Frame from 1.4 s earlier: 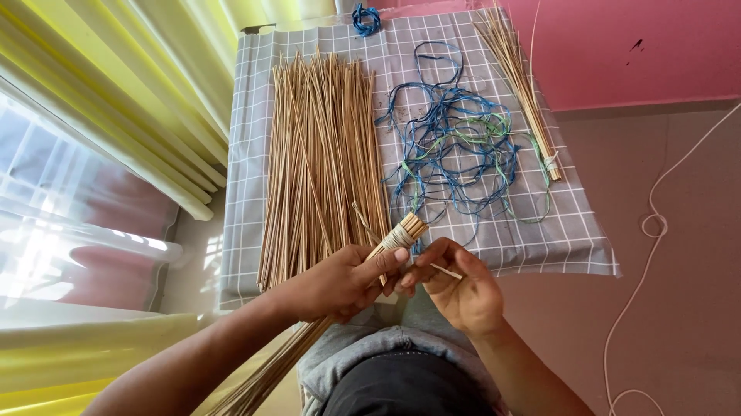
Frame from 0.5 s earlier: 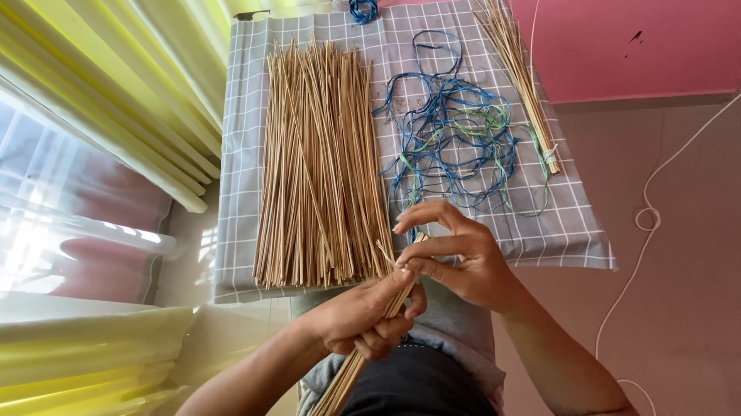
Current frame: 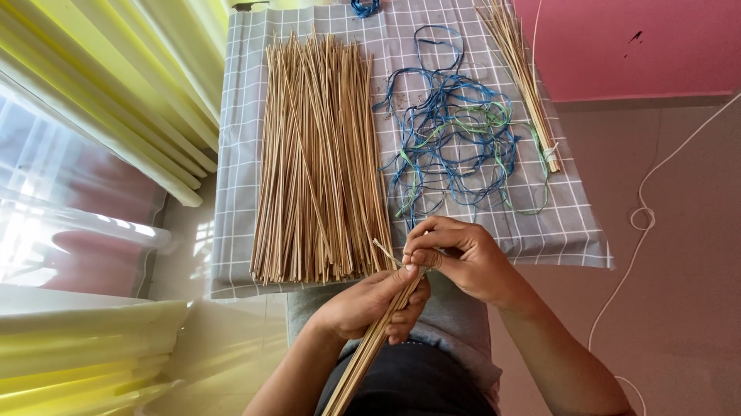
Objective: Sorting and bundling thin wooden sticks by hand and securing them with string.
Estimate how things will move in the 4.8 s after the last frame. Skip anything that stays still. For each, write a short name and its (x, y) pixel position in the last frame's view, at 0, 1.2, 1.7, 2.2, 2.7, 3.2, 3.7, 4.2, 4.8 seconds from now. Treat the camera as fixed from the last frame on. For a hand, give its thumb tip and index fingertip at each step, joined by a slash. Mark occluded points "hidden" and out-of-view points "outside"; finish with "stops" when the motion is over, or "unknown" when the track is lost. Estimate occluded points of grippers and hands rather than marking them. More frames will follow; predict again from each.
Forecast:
left hand: (412, 262)/(412, 304) (407, 246)/(407, 253) (395, 249)/(396, 249) (402, 250)/(395, 251) (409, 251)/(399, 249) (419, 257)/(413, 256) (423, 262)/(418, 255) (425, 265)/(416, 257) (414, 262)/(410, 262)
right hand: (410, 261)/(404, 258) (414, 266)/(408, 263) (406, 252)/(404, 250) (407, 247)/(401, 240) (409, 244)/(404, 237) (411, 247)/(408, 238) (404, 248)/(399, 240) (400, 247)/(394, 243) (440, 260)/(396, 252)

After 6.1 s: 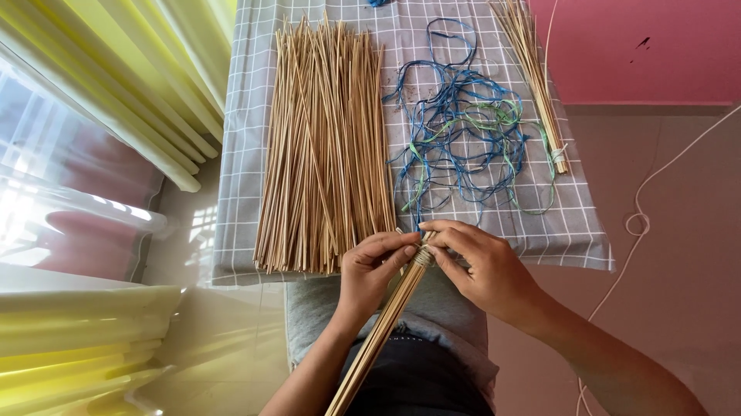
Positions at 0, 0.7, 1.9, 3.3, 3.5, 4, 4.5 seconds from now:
left hand: (418, 249)/(416, 233) (411, 242)/(409, 243) (406, 234)/(412, 243) (408, 236)/(412, 245) (408, 236)/(411, 247) (401, 237)/(406, 248) (411, 244)/(413, 248)
right hand: (433, 250)/(432, 253) (434, 244)/(434, 246) (431, 245)/(426, 250) (430, 243)/(423, 247) (429, 241)/(423, 241) (411, 234)/(413, 237) (416, 229)/(412, 231)

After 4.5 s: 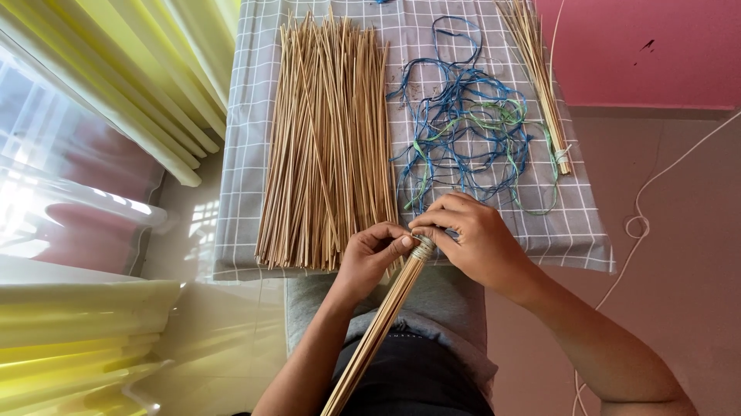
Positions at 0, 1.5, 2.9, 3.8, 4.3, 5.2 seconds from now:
right hand: (420, 226)/(415, 228) (415, 236)/(422, 239) (417, 236)/(421, 236) (418, 253)/(443, 249) (419, 219)/(429, 224) (420, 208)/(435, 215)

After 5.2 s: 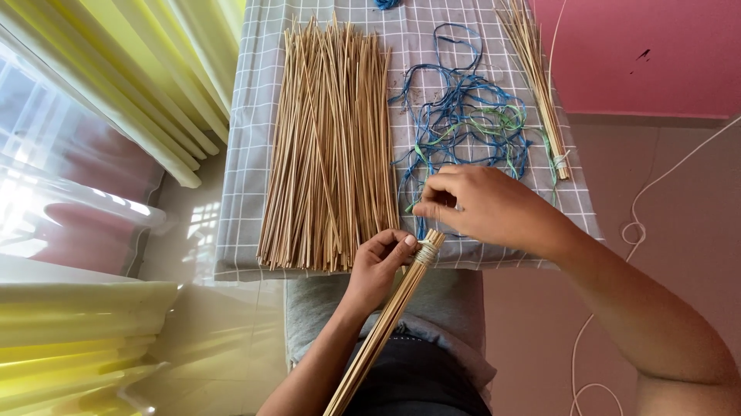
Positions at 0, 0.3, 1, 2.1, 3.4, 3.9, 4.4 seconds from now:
left hand: (415, 238)/(417, 246) (418, 239)/(419, 246) (414, 237)/(418, 244) (426, 265)/(423, 268) (415, 247)/(411, 253) (413, 244)/(412, 249) (402, 234)/(437, 259)
right hand: (423, 208)/(438, 216) (417, 250)/(431, 242) (437, 255)/(451, 267) (446, 272)/(451, 273) (442, 257)/(440, 278) (440, 255)/(437, 273) (451, 255)/(448, 270)

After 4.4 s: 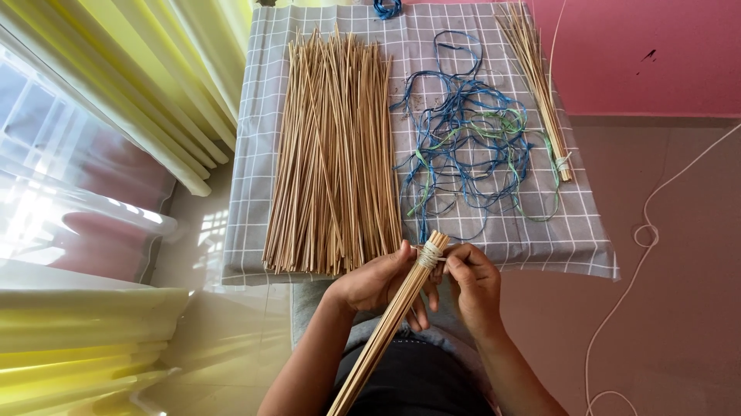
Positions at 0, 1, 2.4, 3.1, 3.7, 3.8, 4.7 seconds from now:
stick bundle tied with white string: (388, 324) (327, 278) (563, 81) (546, 91) (534, 85) (535, 85) (543, 95)
left hand: (402, 238)/(438, 263) (483, 393)/(495, 391) (519, 213)/(514, 204) (517, 183)/(488, 164) (518, 191)/(498, 172) (518, 191)/(498, 171) (519, 193)/(504, 174)
right hand: (451, 258)/(448, 273) (452, 272)/(380, 312) (561, 123)/(580, 116) (542, 115)/(560, 100) (529, 108)/(554, 100) (526, 109)/(552, 101) (531, 113)/(558, 107)

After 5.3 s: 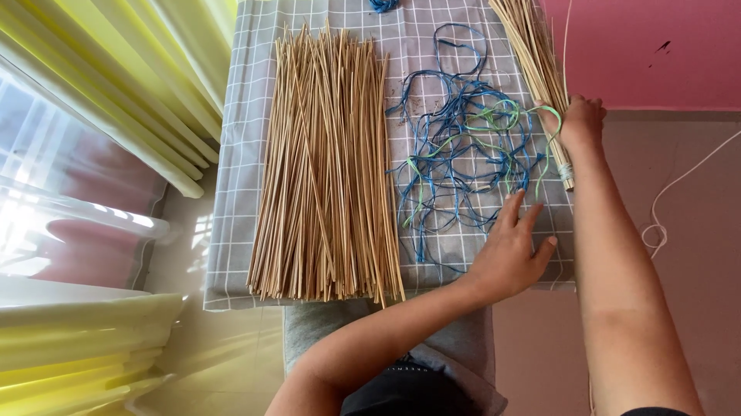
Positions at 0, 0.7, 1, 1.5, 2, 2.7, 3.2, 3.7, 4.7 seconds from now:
thin pale string: hidden hidden hidden hidden hidden hidden (491, 163) (475, 165) (370, 185)
left hand: (554, 239)/(538, 206) (546, 287)/(543, 260) (512, 331)/(518, 310) (441, 318)/(444, 307) (409, 309)/(412, 293) (423, 312)/(430, 299) (439, 240)/(441, 238) (470, 178)/(468, 161) (242, 190)/(283, 200)
right hand: (541, 113)/(570, 104) (548, 101)/(565, 111) (592, 98)/(595, 98) (422, 225)/(419, 209) (531, 217)/(527, 205) (502, 181)/(505, 177) (512, 163)/(509, 157) (492, 165)/(485, 156) (506, 154)/(500, 152)

